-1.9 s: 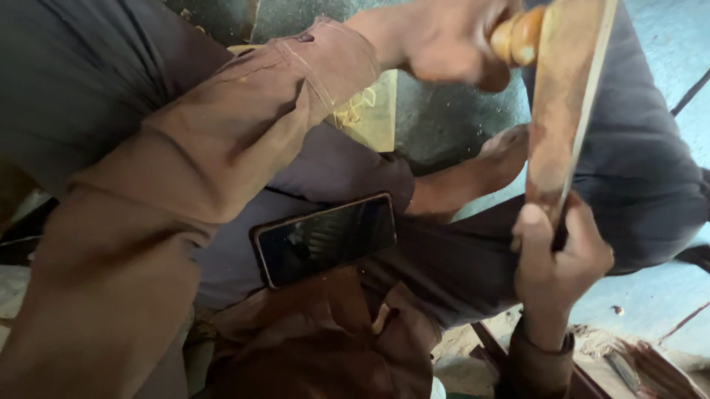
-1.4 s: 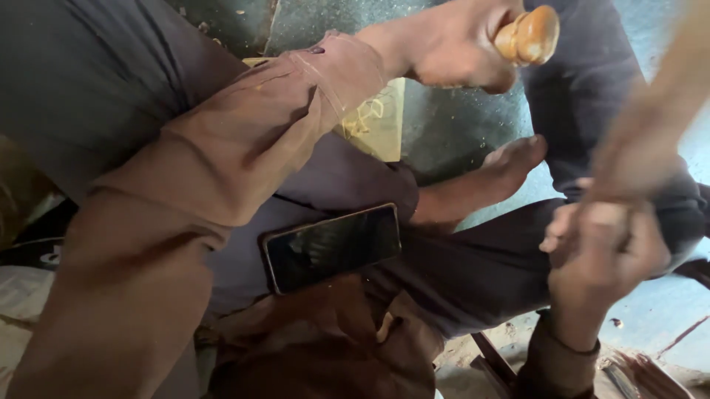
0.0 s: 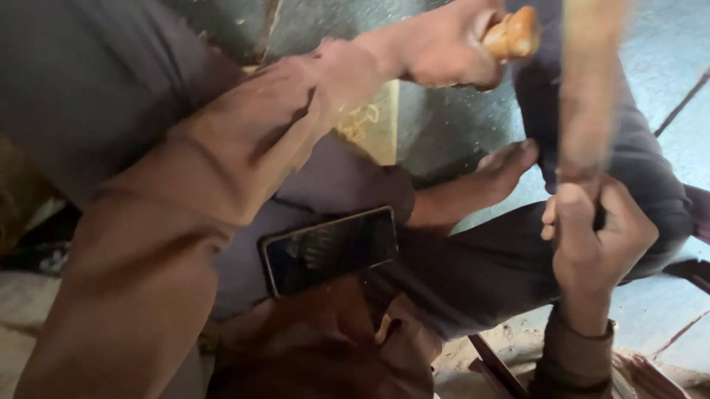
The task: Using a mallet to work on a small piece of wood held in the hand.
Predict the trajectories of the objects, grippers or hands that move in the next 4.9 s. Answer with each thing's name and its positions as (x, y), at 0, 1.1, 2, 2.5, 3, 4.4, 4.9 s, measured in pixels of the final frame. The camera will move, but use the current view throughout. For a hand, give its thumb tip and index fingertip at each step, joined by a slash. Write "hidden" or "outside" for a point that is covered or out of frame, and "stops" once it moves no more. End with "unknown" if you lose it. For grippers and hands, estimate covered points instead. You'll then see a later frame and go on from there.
flat wooden mallet: (588, 94) (632, 108) (637, 114) (632, 102) outside (559, 10) (581, 12)
chisel with turned wooden handle: (505, 38) (496, 44) hidden hidden outside outside outside
left hand: (488, 82)/(493, 71) (489, 89)/(506, 69) outside unknown
right hand: (562, 178)/(552, 188) (589, 191)/(570, 191) (601, 189)/(568, 191) (594, 184)/(564, 182) outside/(705, 57) (636, 56)/(613, 81) (593, 76)/(599, 88)

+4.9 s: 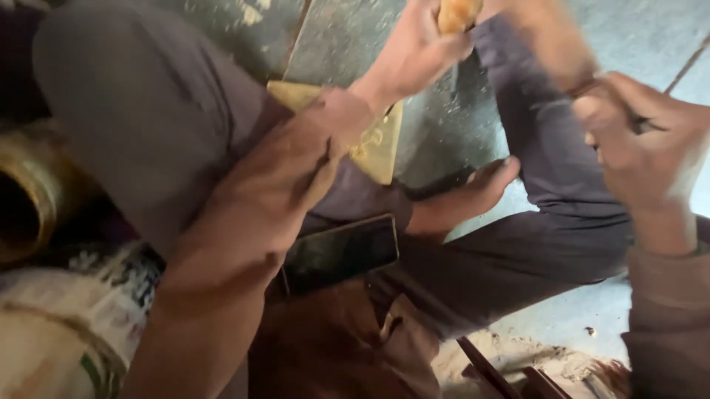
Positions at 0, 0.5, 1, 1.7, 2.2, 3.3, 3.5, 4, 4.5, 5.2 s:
flat wooden mallet: (558, 50) (575, 50) (617, 99) (622, 137) (612, 130) (619, 140) (544, 135) (531, 127) (544, 134) (606, 156)
chisel with turned wooden handle: (455, 18) (458, 24) (470, 18) (488, 77) (509, 96) (499, 76) (498, 76) (487, 68) (489, 76) (487, 41)
left hand: (464, 44)/(455, 38) (468, 56)/(467, 43) (488, 58)/(474, 54) (490, 111)/(484, 73) (503, 128)/(502, 98) (492, 110)/(485, 104) (496, 107)/(510, 91) (486, 102)/(489, 92) (481, 109)/(480, 101) (492, 80)/(478, 74)
right hand: (568, 102)/(574, 111) (574, 122)/(574, 139) (595, 177)/(572, 189) (592, 210)/(556, 211) (585, 203)/(551, 213) (576, 204)/(555, 228) (553, 204)/(534, 221) (530, 205)/(542, 193) (532, 202)/(529, 189) (567, 224)/(546, 229)

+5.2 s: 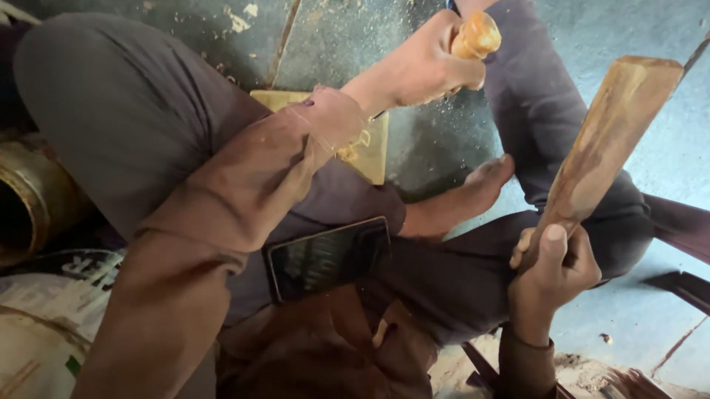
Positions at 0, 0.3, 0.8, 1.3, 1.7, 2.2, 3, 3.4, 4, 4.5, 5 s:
flat wooden mallet: (599, 155) (588, 152) (582, 148) (575, 148) (578, 150) (568, 140) (412, 65) (411, 76) (425, 89) (441, 55) (513, 33)
chisel with turned wooden handle: (472, 41) (469, 43) (457, 29) (439, 28) (459, 36) (451, 39) (367, 21) (365, 25) (386, 31) (357, 29) (345, 28)
small carved wooden board: (351, 142) (351, 142) (351, 142) (351, 142) (351, 142) (351, 142) (344, 132) (331, 118) (333, 100) (314, 88) (314, 88)
left hand: (478, 80)/(464, 74) (477, 73)/(476, 70) (472, 50)/(458, 49) (470, 34)/(454, 48) (477, 62)/(471, 47) (470, 49)/(459, 58) (400, 19)/(396, 22) (398, 21)/(398, 29) (425, 27)/(416, 38) (394, 14)/(388, 43) (379, 10)/(379, 29)
right hand: (560, 226)/(541, 232) (553, 225)/(536, 229) (551, 222)/(534, 228) (547, 222)/(530, 229) (546, 223)/(530, 233) (540, 215)/(527, 217) (392, 115)/(412, 88) (398, 123)/(424, 97) (408, 132)/(433, 118) (415, 125)/(448, 117) (498, 115)/(501, 131)

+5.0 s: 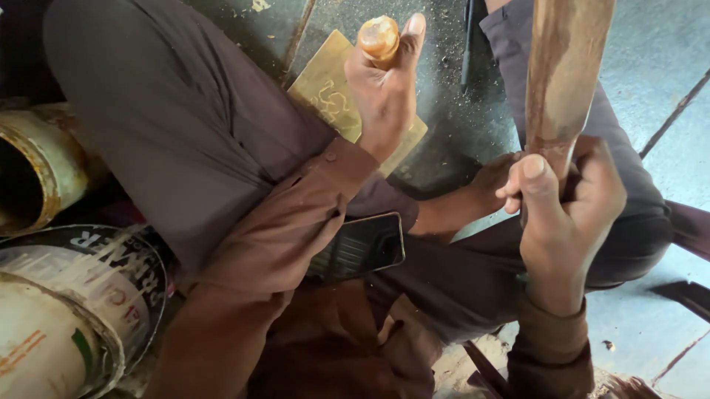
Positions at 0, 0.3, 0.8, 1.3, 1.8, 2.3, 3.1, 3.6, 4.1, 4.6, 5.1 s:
flat wooden mallet: (562, 72) (582, 60) (569, 28) (524, 35) (524, 45) (573, 64) (573, 54) (553, 56) (498, 101) (494, 89) (547, 83)
chisel with turned wooden handle: (378, 43) (376, 43) (381, 42) (382, 45) (389, 51) (382, 57) (397, 51) (397, 64) (398, 82) (410, 78) (418, 63)
left hand: (415, 28)/(412, 46) (413, 29)/(408, 50) (416, 38)/(408, 49) (414, 39)/(404, 43) (422, 46)/(411, 59) (417, 48)/(409, 59) (428, 46)/(421, 53) (429, 57)/(420, 70) (425, 64)/(439, 74) (437, 72)/(439, 74) (448, 63)/(436, 76)
right hand: (539, 155)/(537, 167) (565, 158)/(568, 155) (569, 97)/(595, 48) (532, 108)/(553, 67) (548, 125)/(571, 84) (588, 131)/(607, 106) (584, 130)/(606, 94) (557, 138)/(577, 97) (542, 163)/(568, 130) (548, 148)/(579, 112) (519, 163)/(555, 140)

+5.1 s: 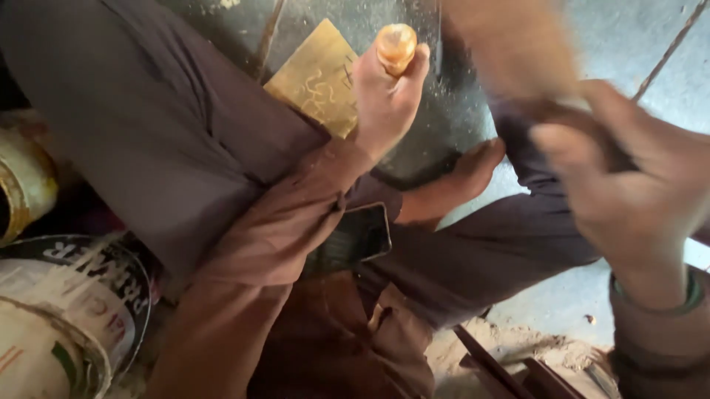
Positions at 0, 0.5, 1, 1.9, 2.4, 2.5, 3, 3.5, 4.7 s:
flat wooden mallet: (524, 61) (563, 49) (591, 66) (552, 93) (538, 114) (546, 107) (548, 102) (544, 92) (546, 94)
chisel with turned wooden handle: (395, 51) (391, 46) (393, 51) (422, 54) (396, 99) (383, 85) (432, 9) (433, 5) (488, 26)
small carved wooden board: (324, 86) (324, 86) (324, 86) (324, 86) (354, 135) (354, 137) (374, 131) stops
left hand: (425, 49)/(413, 63) (422, 44)/(413, 60) (425, 50)/(412, 69) (458, 61)/(445, 68) (387, 129)/(379, 92) (382, 115)/(368, 75) (470, 30)/(446, 51) (465, 32)/(446, 49) (501, 55)/(496, 53)
right hand: (503, 142)/(535, 117) (567, 129)/(572, 98) (596, 152)/(587, 128) (563, 161)/(549, 170) (530, 181)/(516, 179) (533, 178)/(519, 178) (532, 168)/(514, 173) (531, 161)/(513, 171) (531, 162)/(514, 167)

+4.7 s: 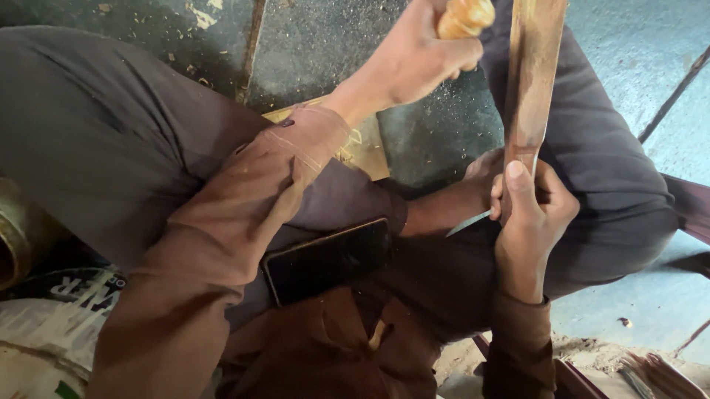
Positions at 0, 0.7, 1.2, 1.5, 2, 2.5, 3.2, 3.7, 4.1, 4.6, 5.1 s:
flat wooden mallet: (530, 89) (643, 93) (549, 77) (555, 79) (619, 82) (622, 86) (601, 69) (556, 76) (556, 89) (606, 117) (589, 107)
chisel with turned wooden handle: (460, 20) (476, 36) (476, 35) (478, 38) (476, 41) (475, 38) (466, 44) (460, 55) (460, 51) (457, 31) (450, 29)
left hand: (477, 50)/(472, 49) (478, 73)/(463, 80) (485, 69)/(490, 61) (483, 72)/(477, 72) (473, 75)/(473, 72) (476, 70)/(482, 65) (466, 76)/(454, 73) (457, 88)/(452, 80) (458, 86)/(446, 79) (466, 67)/(455, 71) (463, 63)/(453, 69)
right hand: (517, 163)/(503, 168) (602, 166)/(594, 183) (581, 150)/(564, 162) (589, 152)/(576, 162) (599, 162)/(575, 171) (590, 164)/(566, 177) (551, 163)/(534, 178) (533, 166)/(525, 176) (574, 174)/(558, 189) (577, 194)/(557, 206) (563, 187)/(546, 198)

